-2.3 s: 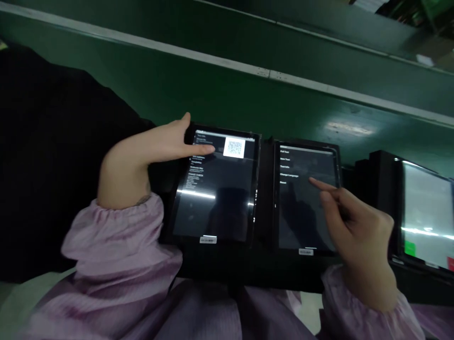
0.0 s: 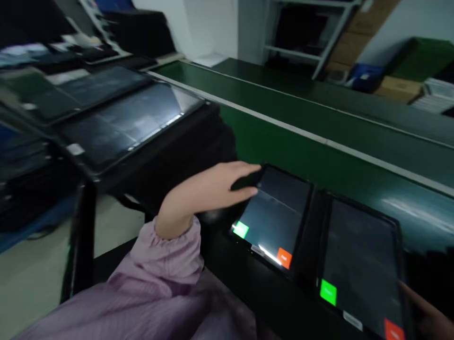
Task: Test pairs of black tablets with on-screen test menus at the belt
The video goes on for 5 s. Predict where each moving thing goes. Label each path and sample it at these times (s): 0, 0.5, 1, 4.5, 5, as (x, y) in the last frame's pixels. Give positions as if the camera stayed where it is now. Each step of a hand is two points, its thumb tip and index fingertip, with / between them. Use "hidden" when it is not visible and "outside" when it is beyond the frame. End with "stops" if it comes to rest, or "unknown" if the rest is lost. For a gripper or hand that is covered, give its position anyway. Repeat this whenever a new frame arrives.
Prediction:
black tray holding two tablets: (106, 109) (106, 109) (106, 109) (332, 237) (322, 246)
left hand: (255, 189)/(258, 166) (15, 154)/outside (90, 178)/(85, 136) (308, 178)/(309, 170) (247, 204)/(248, 199)

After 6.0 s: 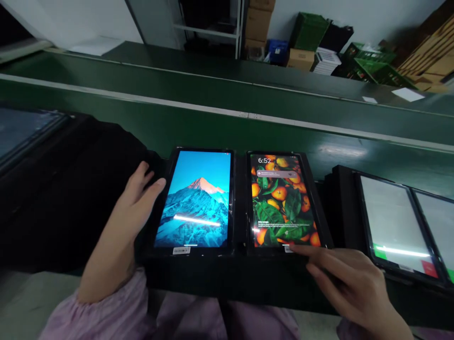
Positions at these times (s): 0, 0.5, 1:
left hand: (165, 181)/(144, 165) (159, 219)/(142, 196) (173, 235)/(150, 198)
right hand: (309, 248)/(301, 258) (313, 246)/(298, 244) (304, 247)/(294, 248)

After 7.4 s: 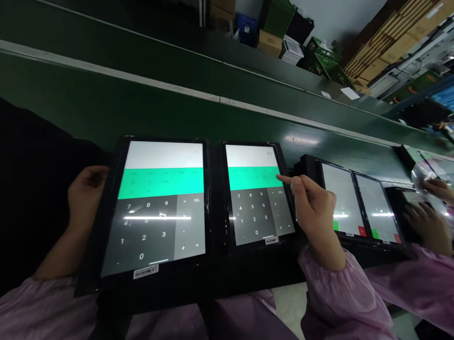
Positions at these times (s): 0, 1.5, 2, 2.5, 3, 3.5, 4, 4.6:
right hand: (292, 176)/(283, 196) (283, 176)/(281, 195) (278, 178)/(265, 191) (180, 188)/(174, 178) (181, 185)/(180, 179) (130, 217)/(140, 220) (153, 208)/(154, 209) (187, 176)/(192, 198)

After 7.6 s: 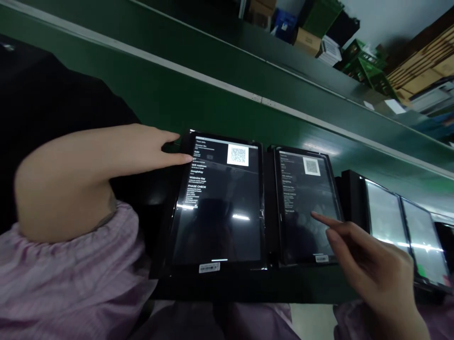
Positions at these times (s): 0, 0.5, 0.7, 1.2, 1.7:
left hand: (191, 154)/(184, 141) (197, 144)/(177, 117) (190, 140)/(179, 126) (195, 144)/(179, 118) (197, 148)/(181, 132)
right hand: (325, 232)/(321, 241) (318, 184)/(307, 193) (310, 172)/(295, 178) (331, 183)/(316, 200) (317, 190)/(305, 202)

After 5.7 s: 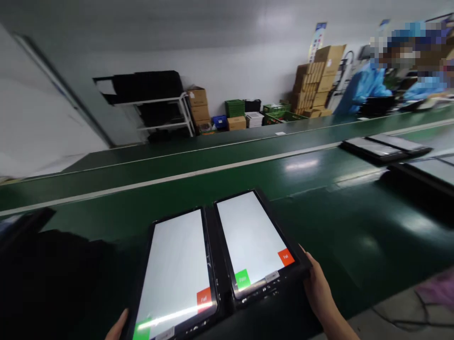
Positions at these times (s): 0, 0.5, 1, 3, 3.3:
black tray holding two tablets: (217, 260) (314, 235) (372, 212) hidden hidden
black tray holding two tablets: hidden hidden hidden (202, 257) (202, 246)

